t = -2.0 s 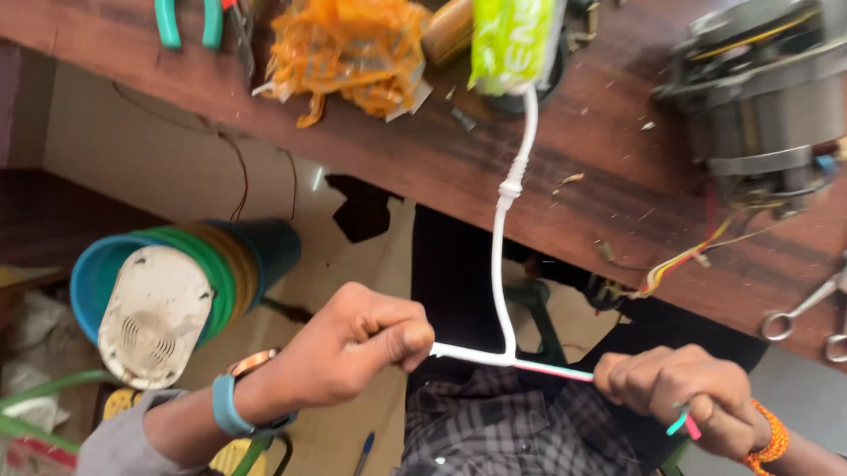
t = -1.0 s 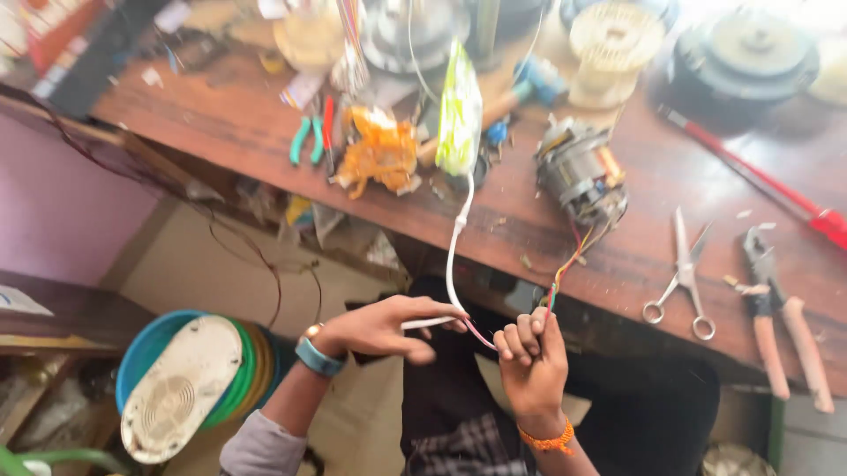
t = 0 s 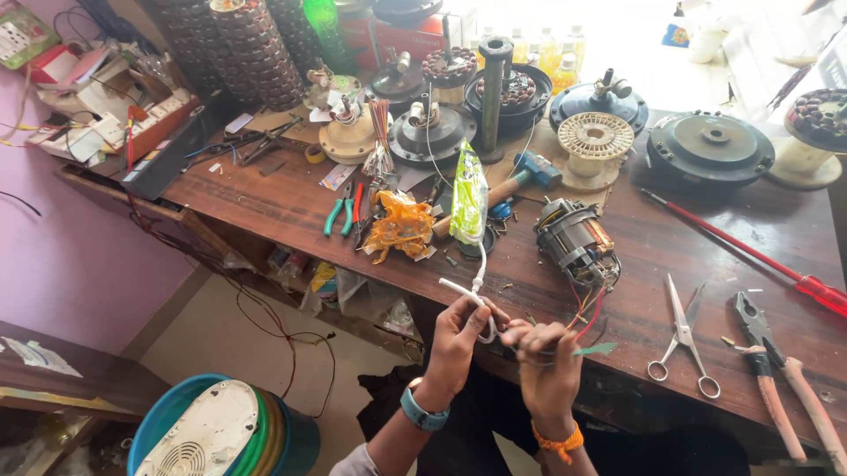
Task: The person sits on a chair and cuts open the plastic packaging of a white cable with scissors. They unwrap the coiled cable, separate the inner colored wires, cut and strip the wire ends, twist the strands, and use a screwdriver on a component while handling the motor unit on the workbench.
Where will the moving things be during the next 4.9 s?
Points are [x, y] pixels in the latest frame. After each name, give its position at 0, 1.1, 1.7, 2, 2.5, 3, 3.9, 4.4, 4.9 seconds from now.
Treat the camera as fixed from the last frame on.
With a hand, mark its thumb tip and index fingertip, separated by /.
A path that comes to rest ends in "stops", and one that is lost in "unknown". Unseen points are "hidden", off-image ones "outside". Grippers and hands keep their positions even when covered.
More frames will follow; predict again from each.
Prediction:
white power cable with green-printed wrapper: [478, 282] [455, 277] [456, 281] [457, 283] [468, 288] [473, 287] [466, 281] [464, 283] [455, 280]
steel scissors: [683, 333] [683, 333] [683, 333] [683, 333] [694, 332] [704, 419] [464, 429] [475, 425] [479, 447]
left hand: [483, 305]/[494, 312] [394, 257]/[395, 274] [393, 340]/[396, 316] [432, 357]/[432, 336] [459, 378]/[447, 369] [452, 357]/[460, 359] [442, 378]/[434, 366] [440, 375]/[432, 352] [407, 359]/[416, 332]
right hand: [574, 332]/[539, 350] [472, 301]/[463, 325] [496, 339]/[483, 355] [554, 384]/[556, 379] [699, 399]/[716, 394] [705, 467]/[703, 461] outside outside/[457, 456] outside/[460, 475]

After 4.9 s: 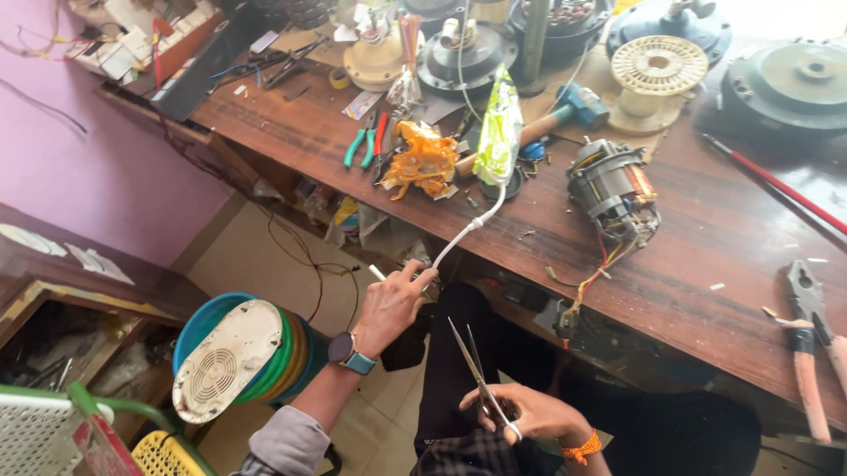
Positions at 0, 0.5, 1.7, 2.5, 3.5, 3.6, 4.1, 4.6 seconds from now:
steel scissors: [483, 389] [486, 369] [457, 325] [452, 314] [594, 367] [574, 371] [532, 360] [483, 312]
left hand: [421, 297]/[433, 272] [452, 300]/[457, 291] [434, 308]/[436, 314] [433, 315]/[432, 333] [412, 318]/[389, 289] [420, 301]/[405, 272] [431, 318]/[435, 306] [461, 294]/[476, 299]
right hand: [505, 444]/[464, 410] [496, 439]/[460, 415] [495, 370]/[439, 373] [497, 348]/[435, 351] [591, 437]/[555, 399] [569, 439]/[539, 402] [506, 422]/[509, 383] [464, 367]/[490, 293]

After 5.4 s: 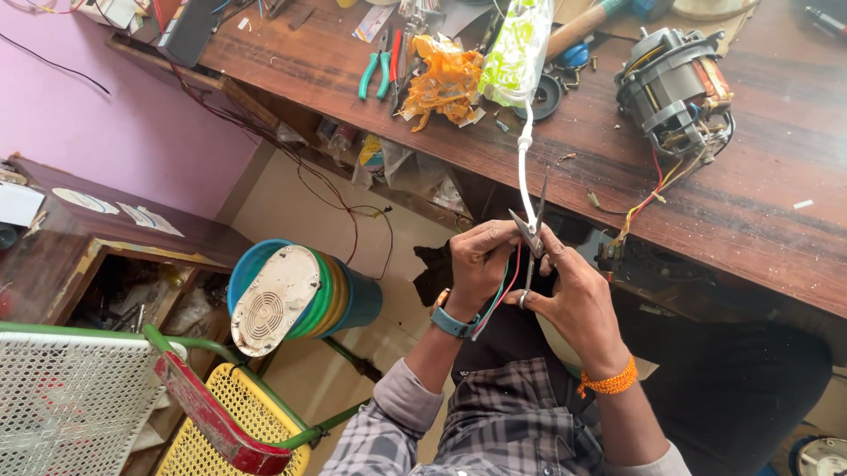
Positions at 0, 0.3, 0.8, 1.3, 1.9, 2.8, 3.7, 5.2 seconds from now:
white power cable with green-printed wrapper: [525, 140] [517, 145] [531, 148] [535, 150] [540, 152] [521, 160] [512, 145] [522, 147]
steel scissors: [535, 242] [531, 246] [587, 247] [578, 253] [582, 257] [591, 280] [570, 312] [581, 257]
left hand: [517, 235]/[526, 223] [513, 238]/[524, 229] [511, 228]/[518, 222] [525, 240]/[529, 226] [532, 248]/[537, 236] [478, 251]/[509, 243] [447, 185]/[471, 161] [540, 231]/[542, 226]
right hand: [507, 302]/[545, 218] [512, 312]/[542, 230] [565, 300]/[580, 253] [576, 313]/[585, 237] [601, 319]/[596, 244] [556, 331]/[562, 279] [546, 369]/[545, 332] [576, 307]/[614, 252]

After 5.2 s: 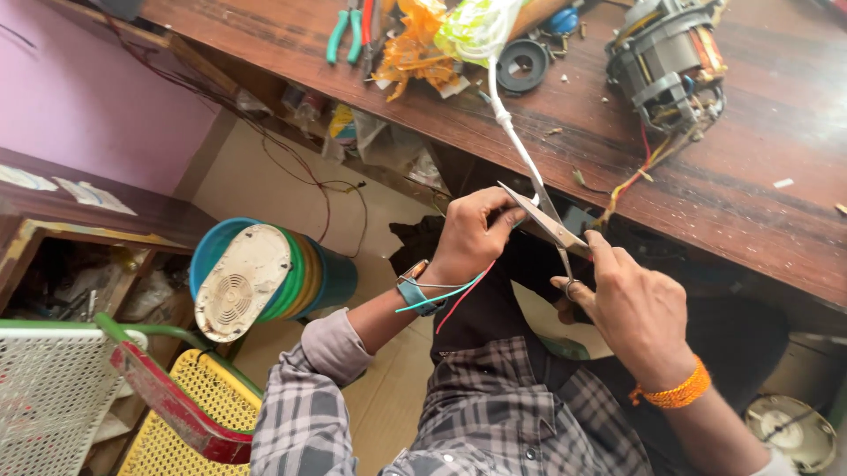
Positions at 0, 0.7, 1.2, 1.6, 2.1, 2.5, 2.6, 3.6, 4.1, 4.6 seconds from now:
white power cable with green-printed wrapper: [504, 119] [490, 122] [500, 124] [491, 129] [496, 133] [496, 134] [493, 135] [473, 135] stops
steel scissors: [561, 235] [753, 305] [842, 300] [809, 211] [798, 220] [764, 206] stops
small wire scrap with brass terminal: [842, 209] [842, 209] [842, 209] [842, 209] [842, 209] [842, 209] [842, 209] [690, 320] [632, 328] [618, 328]
left hand: [522, 210]/[524, 205] [515, 228]/[515, 203] [556, 238]/[574, 213] [546, 213]/[547, 210] [526, 208]/[536, 210] [497, 250]/[497, 251] [493, 255]/[490, 255] [611, 324]/[624, 309] [619, 343]/[622, 325] [605, 337]/[603, 331]
right hand: [555, 287]/[594, 231] [694, 350]/[714, 315] [794, 365]/outside [775, 286]/[843, 273] [799, 300]/[837, 282] outside outside [707, 325]/[692, 322] [631, 337]/[628, 332] [621, 334]/[609, 333]

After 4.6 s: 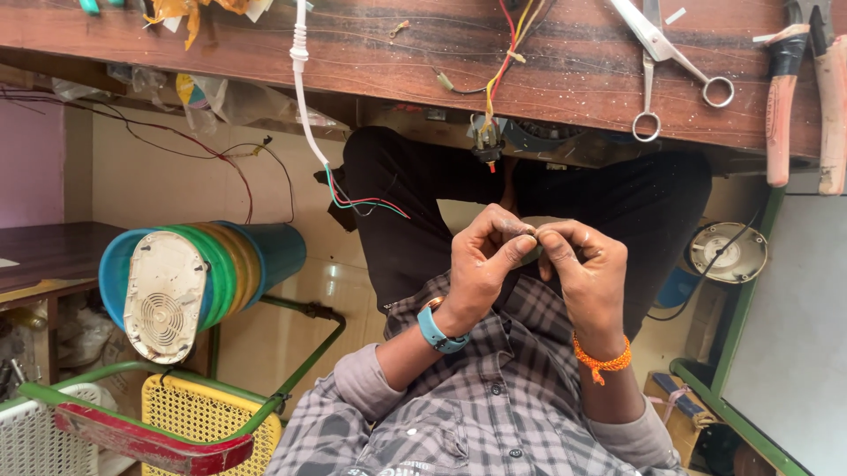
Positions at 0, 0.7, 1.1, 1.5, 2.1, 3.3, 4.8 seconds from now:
small wire scrap with brass terminal: [535, 234] [543, 232] [529, 225] [511, 219] [486, 217] [353, 202] [484, 215]
left hand: [530, 242]/[527, 235] [520, 230]/[530, 224] [520, 235]/[525, 220] [502, 220]/[502, 217] [482, 220]/[488, 221] [347, 204]/[351, 205] [482, 218]/[481, 214]
right hand: [545, 234]/[535, 234] [552, 227]/[550, 229] [543, 224]/[536, 224] [519, 227]/[518, 218] [673, 219]/[659, 209] [600, 211]/[591, 207] [683, 255]/[678, 249]

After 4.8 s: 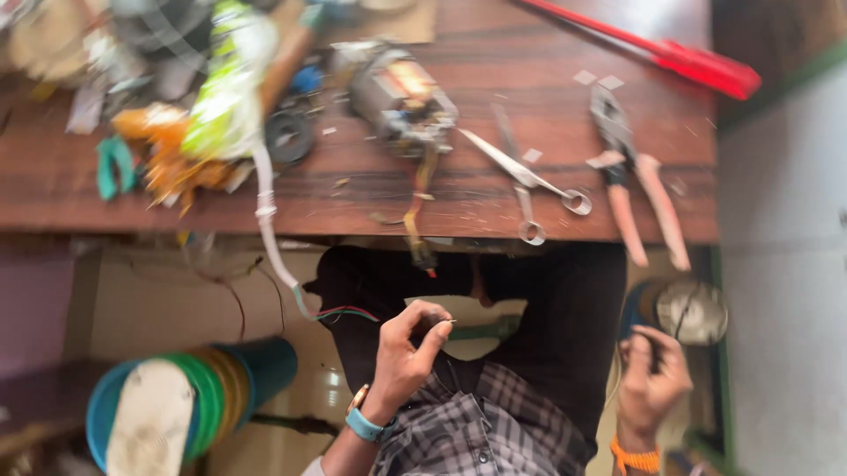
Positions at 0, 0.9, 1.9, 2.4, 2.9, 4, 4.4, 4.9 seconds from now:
electric motor with wires: [397, 95] [441, 67] [440, 83] stops
small wire scrap with brass terminal: [450, 321] [325, 302] hidden hidden hidden hidden hidden hidden
crumpled orange plastic bag: [172, 156] [172, 156] [157, 154] [170, 96] [192, 6] hidden hidden hidden
green-handled screwdriver: hidden hidden hidden [184, 147] [184, 147] [184, 147] [194, 135] [236, 223]
left hand: [448, 325]/[447, 321] [322, 306]/[322, 302] [182, 218]/[169, 217] [128, 142]/[131, 139] [175, 47]/[156, 42] [186, 191]/[179, 191] [186, 157]/[184, 147] [241, 249]/[245, 254]
right hand: [637, 333]/[634, 327] [447, 98]/[468, 16] [490, 130]/[493, 119] unknown

